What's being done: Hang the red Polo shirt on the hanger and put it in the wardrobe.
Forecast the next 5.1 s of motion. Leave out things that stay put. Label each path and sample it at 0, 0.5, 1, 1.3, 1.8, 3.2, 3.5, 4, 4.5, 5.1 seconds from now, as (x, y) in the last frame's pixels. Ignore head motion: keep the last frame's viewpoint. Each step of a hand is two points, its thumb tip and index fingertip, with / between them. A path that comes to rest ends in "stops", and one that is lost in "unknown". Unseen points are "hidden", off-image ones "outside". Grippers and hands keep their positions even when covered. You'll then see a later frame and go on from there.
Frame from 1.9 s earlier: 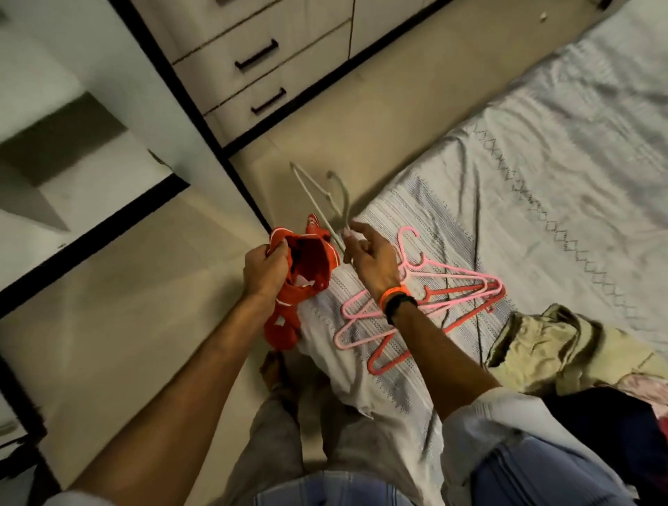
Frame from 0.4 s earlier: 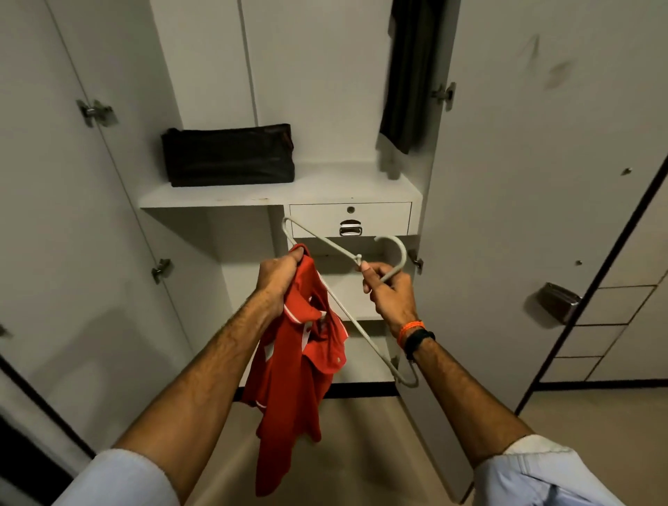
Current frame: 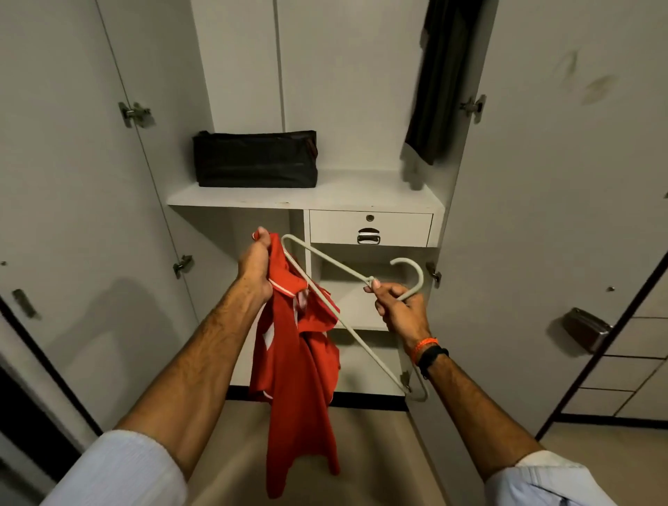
red polo shirt: (295, 355) (273, 348) (274, 368) (299, 378) (295, 361) (284, 402) (301, 399) (315, 397) (309, 390) (329, 382)
white plastic hanger: (357, 297) (357, 305) (334, 302) (333, 308) (351, 314) (307, 315) (316, 314) (313, 309) (299, 303) (317, 303)
left hand: (269, 227)/(280, 245) (270, 226)/(270, 237) (311, 251)/(316, 246) (340, 238)/(338, 242) (331, 291)/(335, 276) (290, 305)/(298, 296) (323, 301)/(305, 306) (315, 296)/(302, 289) (301, 293)/(286, 286) (322, 292)/(311, 283)
right hand: (377, 281)/(367, 289) (368, 290)/(364, 300) (329, 281)/(334, 301) (320, 284)/(318, 298) (344, 286)/(341, 300) (330, 306)/(337, 311) (355, 304)/(359, 300) (394, 298)/(391, 297) (370, 277)/(369, 279) (334, 292)/(328, 289)

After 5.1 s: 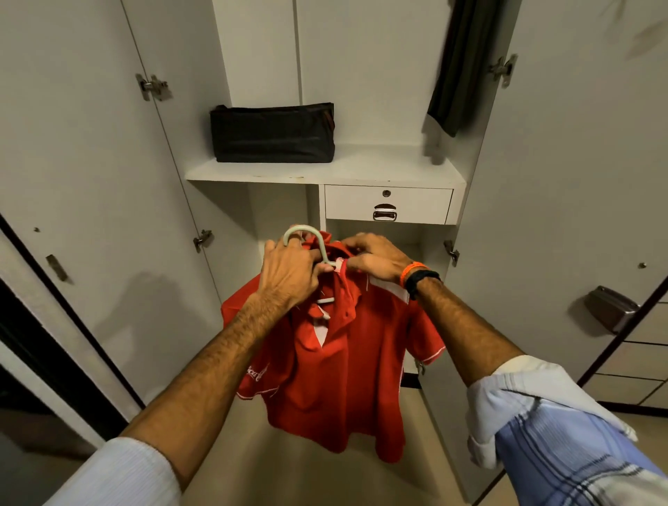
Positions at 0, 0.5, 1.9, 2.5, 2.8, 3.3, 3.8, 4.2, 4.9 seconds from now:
red polo shirt: (336, 349) (334, 354) (341, 359) (322, 343) (324, 326) (363, 275) (383, 205) (378, 184) (380, 192)
white plastic hanger: (326, 273) (327, 263) (340, 268) (335, 262) (338, 248) (374, 202) (391, 142) (391, 123) (389, 145)
left hand: (331, 262)/(321, 254) (321, 271)/(304, 243) (328, 257)/(322, 265) (318, 249)/(313, 253) (314, 240)/(312, 241) (356, 191)/(353, 192) (376, 132)/(373, 135) (378, 116)/(376, 117) (381, 138)/(378, 140)
right hand: (343, 262)/(337, 260) (349, 260)/(353, 250) (379, 259)/(373, 257) (353, 259)/(352, 256) (356, 244)/(356, 238) (389, 193)/(390, 189) (403, 132)/(403, 129) (401, 117)/(401, 116) (398, 139)/(400, 140)

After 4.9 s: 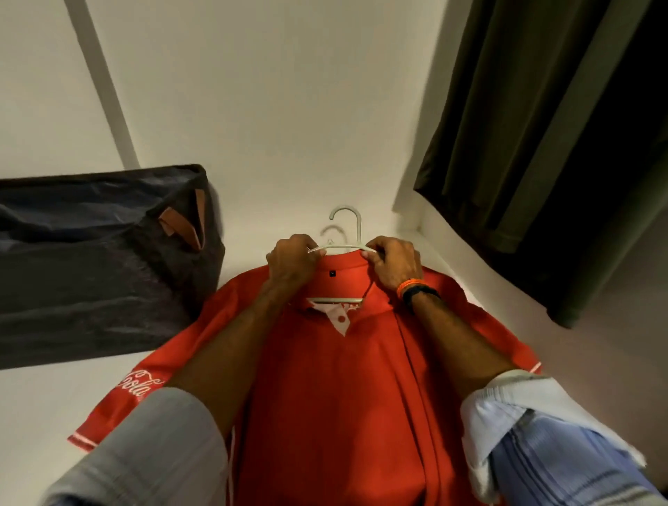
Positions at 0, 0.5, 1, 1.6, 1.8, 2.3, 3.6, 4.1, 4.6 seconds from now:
red polo shirt: (336, 386) (334, 413) (350, 431) (344, 423) stops
white plastic hanger: (342, 254) (343, 270) (343, 277) stops
left hand: (326, 249)/(318, 250) (334, 267)/(330, 263) (342, 321)/(339, 313) (343, 308)/(341, 306) (345, 313)/(346, 312) stops
right hand: (363, 251)/(366, 249) (357, 265)/(366, 270) (354, 312)/(371, 332) (355, 311)/(361, 305) (355, 317)/(362, 310) (356, 321)/(361, 311) (357, 324)/(365, 310) (360, 323)/(363, 314) (352, 331)/(362, 316)

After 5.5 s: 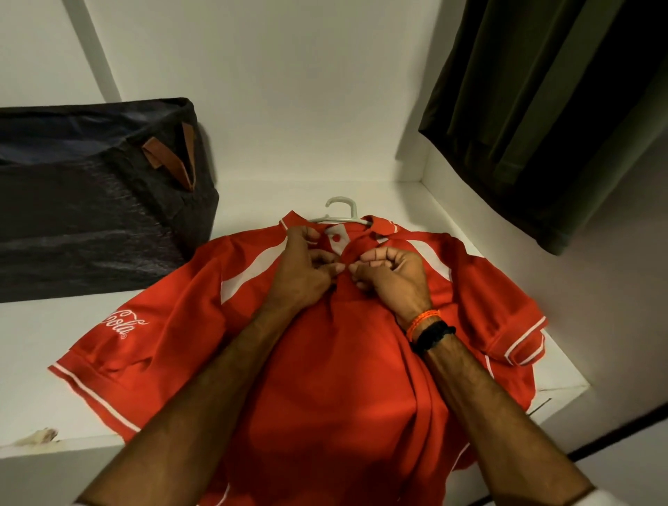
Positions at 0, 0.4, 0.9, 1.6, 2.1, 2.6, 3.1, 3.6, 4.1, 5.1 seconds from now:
left hand: (340, 267)/(320, 238) (345, 265)/(339, 251) (348, 267)/(336, 252) (342, 237)/(340, 230) (337, 225)/(343, 225) (340, 232)/(346, 223) (341, 252)/(341, 223) (345, 256)/(339, 223) (351, 257)/(336, 219) (322, 238)/(301, 230)
right hand: (351, 269)/(359, 262) (355, 266)/(371, 260) (355, 268)/(372, 259) (351, 244)/(347, 242) (348, 238)/(346, 234) (353, 241)/(344, 229) (354, 250)/(352, 238) (358, 244)/(363, 228) (354, 242)/(359, 229) (360, 238)/(366, 230)

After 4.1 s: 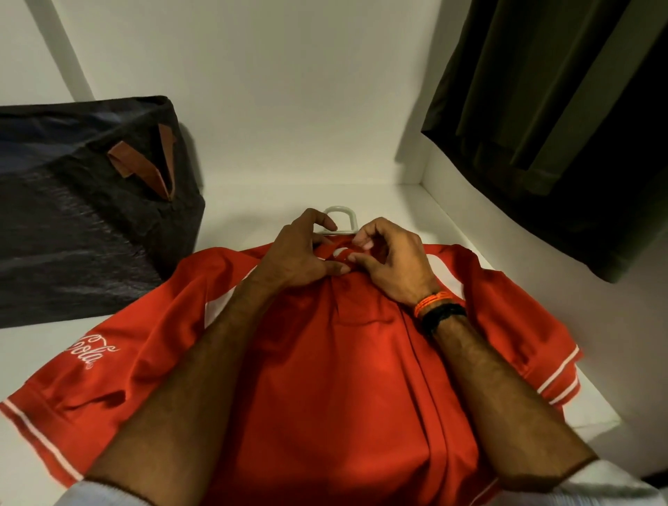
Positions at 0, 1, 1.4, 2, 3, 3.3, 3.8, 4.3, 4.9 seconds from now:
red polo shirt: (336, 381) (331, 378) (326, 398) outside outside outside outside outside outside
white plastic hanger: (340, 233) (335, 238) (347, 220) (419, 323) hidden hidden outside outside outside
left hand: (350, 271)/(333, 229) (317, 249)/(294, 240) (319, 226)/(303, 215) (338, 331)/(313, 284) unknown
right hand: (352, 255)/(358, 240) (359, 248)/(365, 239) (373, 227)/(389, 219) (500, 349)/(508, 290) outside outside unknown

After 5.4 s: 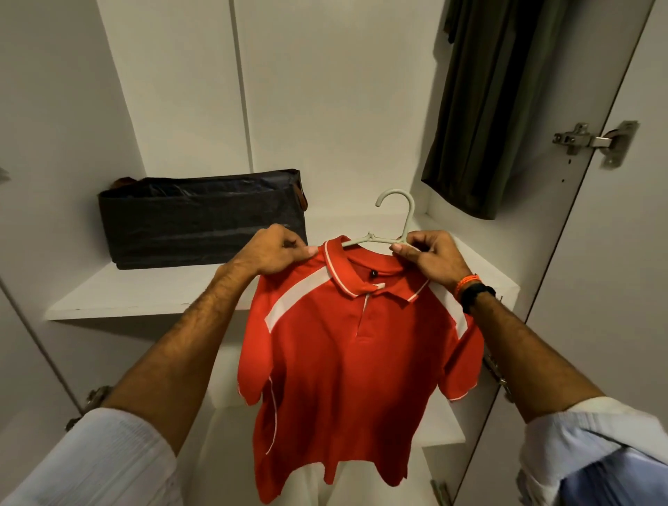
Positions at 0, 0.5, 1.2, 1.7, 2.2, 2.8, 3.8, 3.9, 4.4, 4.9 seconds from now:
red polo shirt: (355, 360) (370, 382) (353, 393) (349, 389) (369, 304) (427, 163) outside outside outside outside
white plastic hanger: (382, 243) (367, 254) (361, 268) (353, 261) (366, 164) (426, 5) outside outside outside outside
left hand: (314, 247)/(308, 255) (325, 257)/(323, 256) (340, 267)/(338, 267) (331, 260)/(329, 261) (358, 207)/(355, 182) (417, 92)/(416, 55) outside outside outside outside
right hand: (392, 245)/(398, 257) (376, 255)/(387, 259) (372, 274)/(381, 273) (377, 265)/(379, 265) (391, 158)/(396, 158) outside outside outside outside outside

